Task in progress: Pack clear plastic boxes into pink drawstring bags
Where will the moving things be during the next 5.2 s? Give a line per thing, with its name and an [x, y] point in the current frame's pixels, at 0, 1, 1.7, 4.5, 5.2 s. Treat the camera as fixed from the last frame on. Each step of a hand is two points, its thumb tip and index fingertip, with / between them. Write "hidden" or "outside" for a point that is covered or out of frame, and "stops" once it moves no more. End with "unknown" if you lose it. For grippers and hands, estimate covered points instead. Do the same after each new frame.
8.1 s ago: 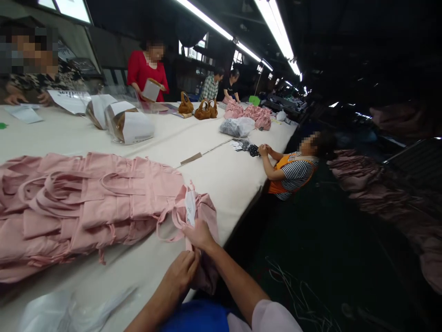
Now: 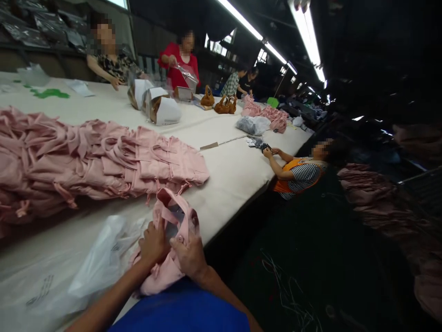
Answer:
clear plastic box: [174, 221] [162, 248] [159, 254] [160, 249] hidden
left hand: [172, 234]/[161, 215] [149, 210]/[148, 217] [156, 210]/[155, 218] [162, 228]/[148, 196] [173, 216]/[172, 226]
right hand: [175, 242]/[177, 225] [157, 250]/[161, 222] [166, 215]/[165, 211] [180, 224]/[180, 233] [184, 219]/[182, 227]

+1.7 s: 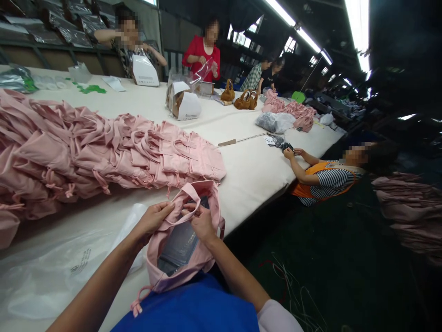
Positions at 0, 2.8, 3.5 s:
left hand: [177, 204]/[175, 211] [181, 222]/[170, 189] [192, 212]/[190, 221]
right hand: [186, 210]/[184, 205] [199, 220]/[198, 229] [203, 215]/[200, 223]

